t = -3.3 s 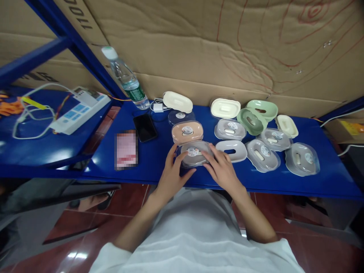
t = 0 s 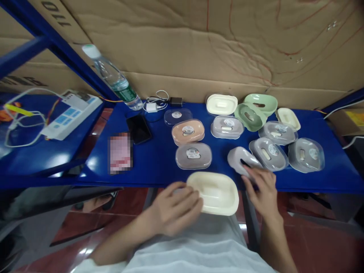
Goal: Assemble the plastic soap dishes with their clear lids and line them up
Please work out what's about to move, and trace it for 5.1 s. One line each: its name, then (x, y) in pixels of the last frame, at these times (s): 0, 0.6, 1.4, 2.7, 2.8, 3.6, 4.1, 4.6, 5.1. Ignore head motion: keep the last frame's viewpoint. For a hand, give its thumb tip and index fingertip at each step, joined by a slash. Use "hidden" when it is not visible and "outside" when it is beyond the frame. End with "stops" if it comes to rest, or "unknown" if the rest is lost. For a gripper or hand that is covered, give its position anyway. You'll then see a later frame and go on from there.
cream soap dish base: (213, 193) (215, 180) hidden hidden hidden hidden hidden hidden hidden
grey slotted soap dish tray: (243, 162) (227, 166) (219, 160) (221, 160) (221, 161) (217, 162) (215, 164) (214, 163) (214, 158)
clear lid with sticker: (178, 116) (178, 116) hidden (221, 157) (221, 158) (217, 159) (215, 161) (215, 159) (214, 154)
left hand: (192, 203)/(199, 203) (210, 188)/(215, 176) unknown
right hand: (243, 179)/(241, 167) (230, 183)/(224, 175) (222, 180)/(219, 166) (229, 170)/(227, 154) (226, 171)/(228, 152) (221, 175)/(224, 153) (219, 178)/(221, 157) (220, 176)/(218, 163) (226, 168)/(221, 154)

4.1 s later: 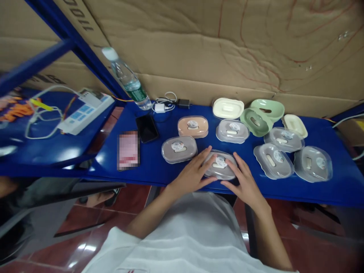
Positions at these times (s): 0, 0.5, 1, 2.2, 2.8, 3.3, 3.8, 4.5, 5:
grey soap dish with clear lid: (179, 149) (179, 149) (179, 149) (174, 135) (169, 125) stops
grey slotted soap dish tray: (220, 166) (220, 164) (219, 159) (216, 154) (196, 137) stops
clear lid with sticker: (220, 163) (220, 162) (219, 156) (216, 151) (196, 134) stops
cream soap dish base: (228, 108) (228, 108) (228, 108) (228, 108) (228, 108) (225, 106) (222, 152) (219, 169) (213, 166)
left hand: (216, 178)/(219, 154) (216, 180)/(218, 160) (214, 175)/(215, 151) (169, 149)/(175, 141) (172, 155)/(176, 147) (198, 171)/(204, 168) (197, 175)/(201, 161) (204, 181)/(210, 177) (203, 176)/(205, 174)
right hand: (223, 180)/(226, 159) (224, 178)/(223, 165) (230, 171)/(226, 156) (222, 168)/(220, 153) (215, 150)/(212, 138) (230, 107)/(231, 91) (228, 140)/(220, 131) (213, 117)/(215, 117) (220, 107)/(219, 109)

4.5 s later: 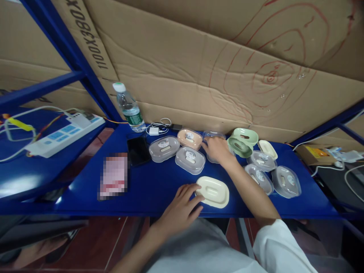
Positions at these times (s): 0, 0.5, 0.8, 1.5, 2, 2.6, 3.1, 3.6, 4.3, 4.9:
cream soap dish base: (213, 191) (207, 188) (205, 189) (179, 184) (186, 186) (187, 182) (170, 187) (167, 185) (218, 195) (210, 193)
clear lid with sticker: (214, 136) (210, 137) (229, 185) (214, 184) (224, 182) (229, 181) (229, 181) (229, 181) (236, 179) (237, 180)
clear lid with sticker: hidden hidden (211, 141) (211, 141) (211, 141) (210, 138) (205, 204) (197, 183) (187, 183) (165, 175)
left hand: (199, 205)/(204, 201) (198, 199)/(200, 197) (200, 202)/(199, 200) (170, 203)/(173, 194) (177, 201)/(180, 193) (180, 195)/(181, 188) (163, 202)/(165, 196) (158, 205)/(160, 200) (211, 210)/(209, 205) (184, 196)/(186, 181)
right hand: (205, 142)/(207, 142) (211, 134)/(210, 135) (248, 177)/(245, 178) (230, 197)/(227, 195) (229, 191)/(223, 178) (202, 136)/(209, 134) (210, 224)/(204, 200) (191, 202)/(188, 181) (239, 202)/(239, 186) (220, 208)/(216, 192)

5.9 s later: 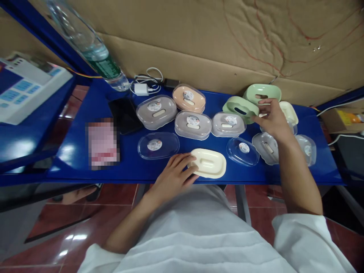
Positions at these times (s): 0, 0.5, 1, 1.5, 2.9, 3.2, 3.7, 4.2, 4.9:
cream soap dish base: (208, 163) (208, 162) (206, 173) hidden hidden hidden hidden hidden hidden
clear lid with sticker: (158, 145) (158, 145) (158, 145) (158, 145) (158, 145) (158, 145) (159, 148) (197, 147) (203, 153)
green slotted soap dish tray: (241, 109) (236, 143) (207, 162) (208, 160) (209, 152) (207, 156) (202, 155) stops
left hand: (196, 174)/(197, 170) (197, 174)/(201, 161) (196, 174)/(200, 160) (196, 173)/(198, 162) (194, 169)/(197, 160) (187, 173)/(195, 162) (158, 161)/(156, 144) (186, 163)/(189, 145) (196, 168)/(204, 154)
right hand: (249, 115)/(258, 103) (243, 159)/(253, 151) (217, 176)/(215, 166) (216, 176)/(212, 170) (217, 174)/(211, 169) (214, 172)/(210, 170) (213, 169)/(207, 164) (215, 171)/(213, 162) (212, 170)/(209, 154)

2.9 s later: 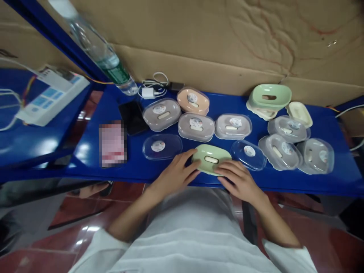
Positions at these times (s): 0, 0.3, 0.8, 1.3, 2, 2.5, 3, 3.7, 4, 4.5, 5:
clear lid with sticker: (162, 146) (162, 146) (164, 155) (199, 156) (206, 160) (206, 160) (205, 161) (207, 167) (236, 101) (226, 103) (226, 103)
green slotted soap dish tray: (212, 160) (210, 166) (205, 162) (205, 162) (205, 163) (205, 163) (205, 163) (207, 169) (236, 105) (226, 107) (226, 107)
left hand: (197, 177)/(201, 167) (190, 181)/(198, 170) (163, 168)/(161, 151) (188, 171)/(191, 153) (198, 176)/(206, 162) (199, 177)/(207, 161) (200, 179)/(204, 165) (197, 182)/(201, 173) (193, 172)/(196, 159) (194, 171)/(197, 161) (194, 172)/(196, 164)
right hand: (220, 183)/(214, 177) (218, 181)/(213, 178) (216, 178)/(210, 172) (219, 179)/(216, 170) (216, 178)/(212, 162) (216, 178)/(212, 162) (217, 176)/(210, 163) (218, 183)/(211, 167) (239, 128)/(244, 100) (244, 110)/(244, 97) (269, 106)/(267, 101)

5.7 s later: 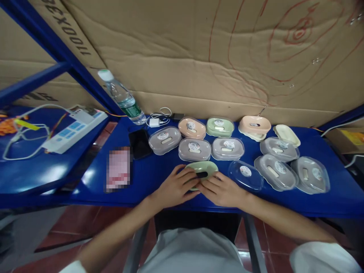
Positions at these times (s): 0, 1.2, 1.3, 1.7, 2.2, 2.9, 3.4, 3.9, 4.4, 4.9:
green slotted soap dish tray: (201, 174) (195, 175) (194, 175) (197, 169) (201, 164) (197, 167) (198, 169) (197, 169) (182, 179) (204, 187)
cream soap dish base: (287, 135) (287, 135) (287, 135) (287, 135) (287, 135) (287, 135) (285, 132) (283, 129) (221, 193) hidden
left hand: (199, 190)/(201, 182) (189, 183)/(192, 174) (189, 183)/(192, 174) (188, 180)/(193, 173) (187, 181)/(193, 172) (190, 183)/(194, 176) (190, 183)/(194, 174) (190, 182)/(194, 174) (171, 195)/(176, 186) (197, 202)/(200, 195)
right hand: (204, 190)/(198, 188) (263, 186)/(257, 178) (260, 189)/(255, 181) (254, 157)/(247, 151) (229, 192)/(224, 189) (274, 151)/(267, 146) (262, 129)/(260, 121) (275, 130)/(279, 127) (227, 210)/(216, 204) (219, 204)/(214, 190)

